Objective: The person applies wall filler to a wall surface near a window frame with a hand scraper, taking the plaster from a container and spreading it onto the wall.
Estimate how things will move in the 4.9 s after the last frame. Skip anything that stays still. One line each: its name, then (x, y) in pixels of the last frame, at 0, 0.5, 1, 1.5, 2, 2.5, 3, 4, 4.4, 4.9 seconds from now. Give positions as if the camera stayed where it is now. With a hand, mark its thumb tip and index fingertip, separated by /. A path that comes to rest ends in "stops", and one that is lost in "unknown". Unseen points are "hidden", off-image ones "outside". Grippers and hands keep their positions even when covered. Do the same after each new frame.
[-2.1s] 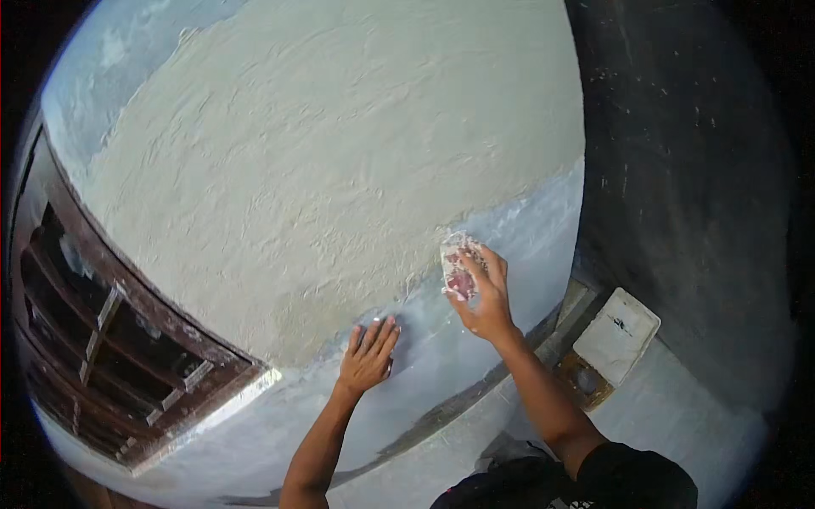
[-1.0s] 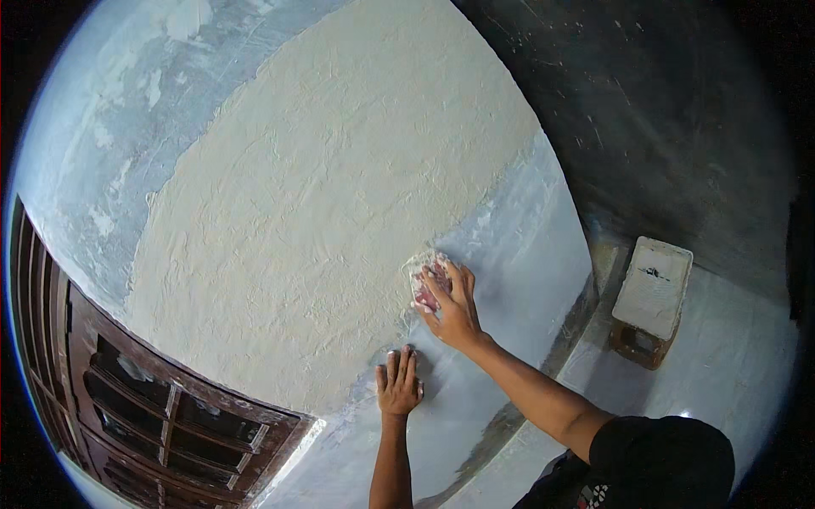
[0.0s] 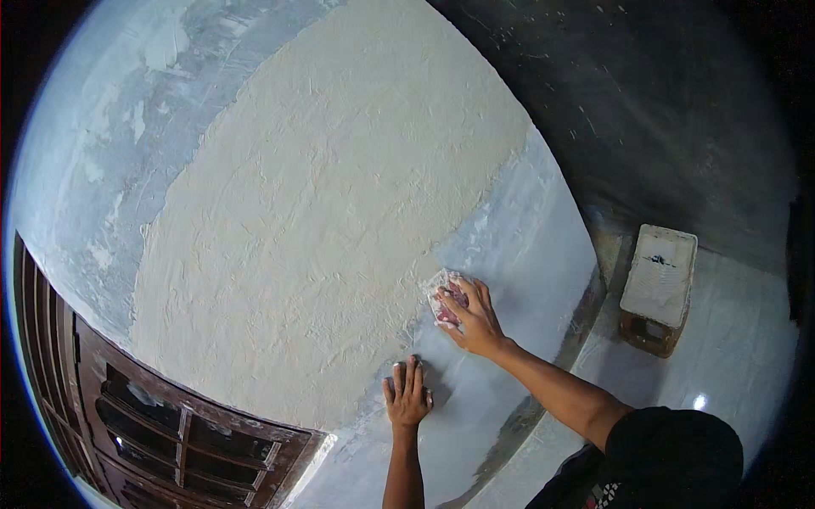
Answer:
plaster-coated red hand scraper: (447, 298) (438, 279) (432, 299) (443, 324) (431, 304) (431, 310) (452, 335) (432, 295) (430, 293) (446, 300)
right hand: (441, 319)/(439, 287) (429, 306)/(429, 272) (425, 322)/(424, 290) (433, 344)/(432, 315) (416, 333)/(423, 300) (421, 335)/(423, 302) (439, 356)/(435, 329) (432, 327)/(428, 305) (428, 325)/(422, 301) (440, 326)/(436, 307)

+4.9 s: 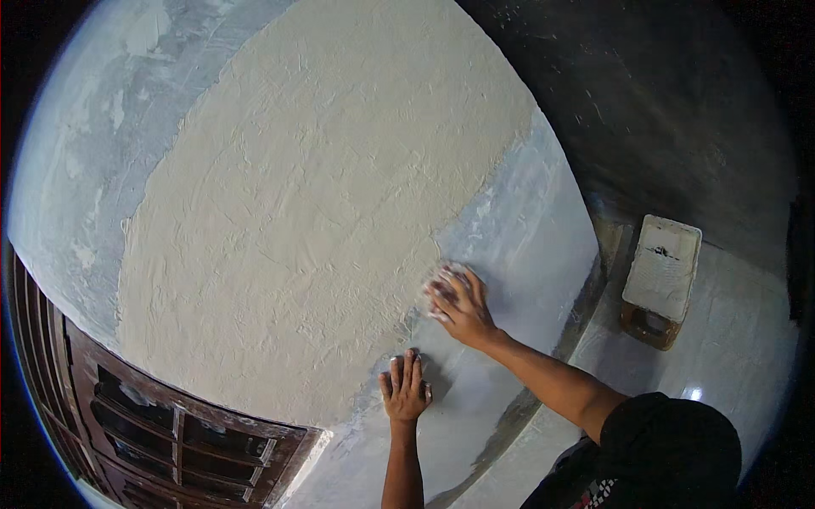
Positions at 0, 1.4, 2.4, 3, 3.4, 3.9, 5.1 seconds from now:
plaster-coated red hand scraper: (443, 291) (462, 285) (428, 302) (402, 372) (433, 362) (421, 310) (427, 305)
left hand: (422, 384)/(413, 357) (422, 384)/(412, 360) (403, 417)/(401, 394) stops
right hand: (437, 319)/(433, 299) (449, 306)/(447, 276) (410, 323)/(420, 294) (396, 374)/(397, 349) (418, 370)/(419, 346) (409, 339)/(415, 314) (412, 335)/(419, 309)

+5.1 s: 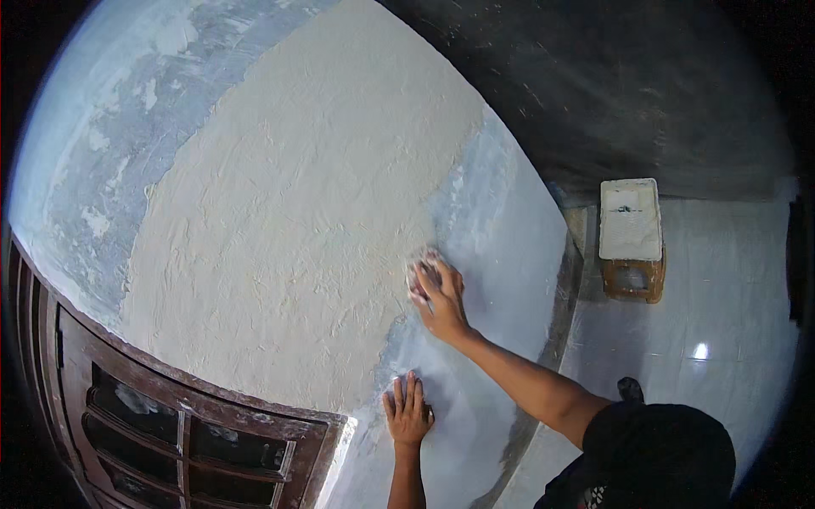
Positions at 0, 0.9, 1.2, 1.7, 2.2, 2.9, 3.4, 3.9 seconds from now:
plaster-coated red hand scraper: (425, 276) (431, 292) (509, 325) (637, 264) (663, 248) (617, 213) (612, 212) (624, 220)
left hand: (422, 407)/(416, 381) (426, 406)/(417, 380) (475, 390)/(463, 362) (605, 309)/(596, 280) (625, 285)/(620, 256) (602, 243)/(593, 220) (598, 246)/(589, 227) (599, 248)/(589, 229)
right hand: (417, 309)/(419, 280) (425, 320)/(427, 294) (504, 341)/(506, 318) (629, 279)/(628, 262) (657, 260)/(659, 246) (610, 217)/(612, 211) (604, 215)/(609, 211) (617, 223)/(622, 217)

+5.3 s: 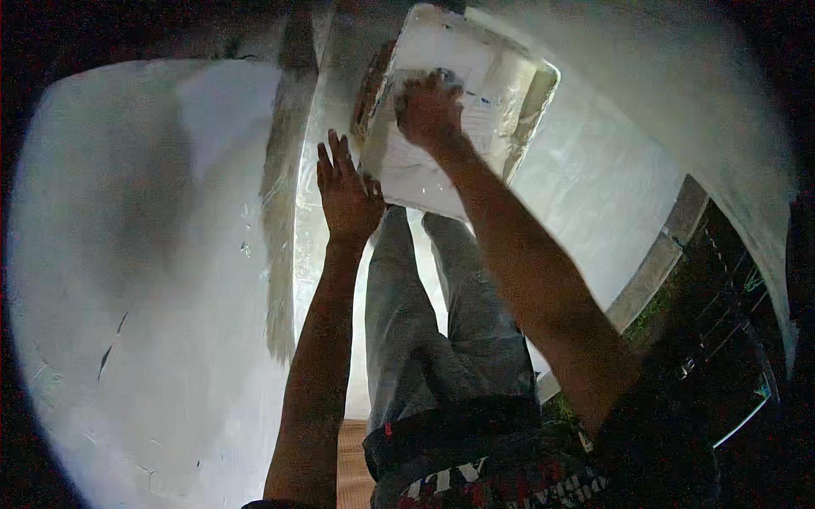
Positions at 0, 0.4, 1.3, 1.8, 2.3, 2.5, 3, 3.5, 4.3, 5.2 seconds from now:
plaster-coated red hand scraper: (427, 87) (436, 86) (446, 166) (539, 174) (526, 134) (579, 196) outside outside outside outside
left hand: (386, 167)/(363, 126) (381, 160)/(360, 117) (406, 186)/(387, 140) (388, 226)/(335, 184) (379, 247)/(319, 255) (387, 271)/(329, 303) (353, 414)/(315, 501) (283, 370)/(253, 396) (282, 361)/(257, 380) (279, 364)/(250, 382)
right hand: (424, 97)/(437, 80) (415, 112)/(429, 93) (439, 173)/(444, 163) (597, 189)/(520, 145) (617, 142)/(468, 85) (660, 196)/(513, 139) (566, 472)/outside unknown

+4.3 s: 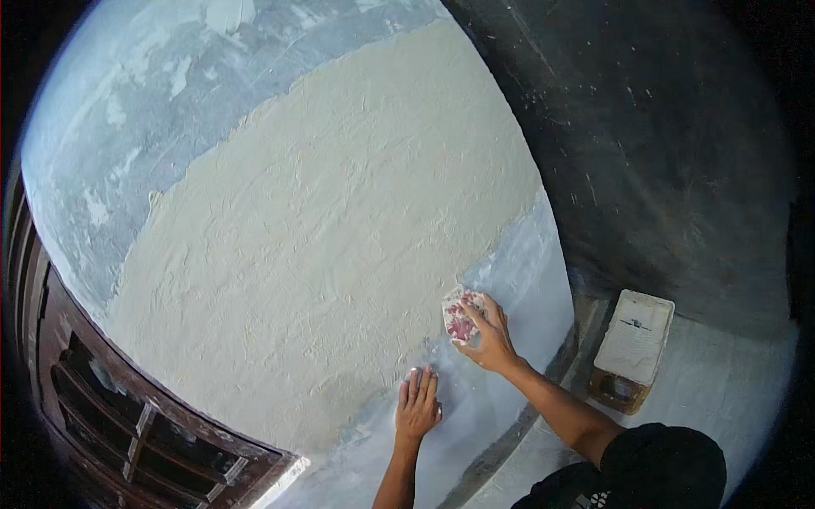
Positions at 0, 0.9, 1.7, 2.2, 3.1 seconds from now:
plaster-coated red hand scraper: (463, 317) (445, 319) (463, 336) (467, 294) (436, 352)
right hand: (457, 342)/(463, 299) (427, 339)/(452, 303) (453, 354)/(457, 315) (449, 328)/(465, 291) (430, 364)/(444, 325)

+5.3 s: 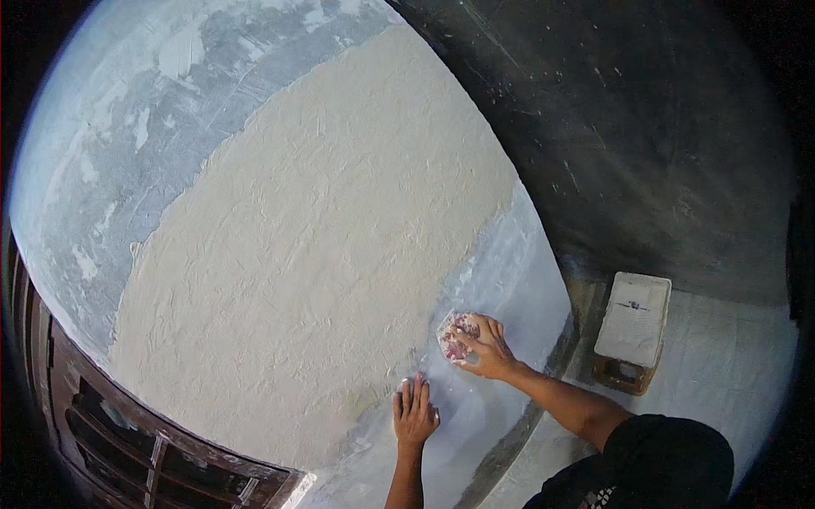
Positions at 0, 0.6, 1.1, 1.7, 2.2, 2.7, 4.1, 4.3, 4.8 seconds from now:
plaster-coated red hand scraper: (458, 337) (445, 330) (462, 338) (448, 336) (451, 326) (450, 311) (451, 311) (453, 331) (431, 338)
right hand: (451, 355)/(445, 324) (446, 358)/(439, 329) (457, 361)/(452, 333) (447, 360)/(439, 333) (450, 349)/(444, 322) (449, 341)/(443, 308) (446, 337)/(448, 301) (442, 354)/(442, 319) (436, 364)/(429, 336)

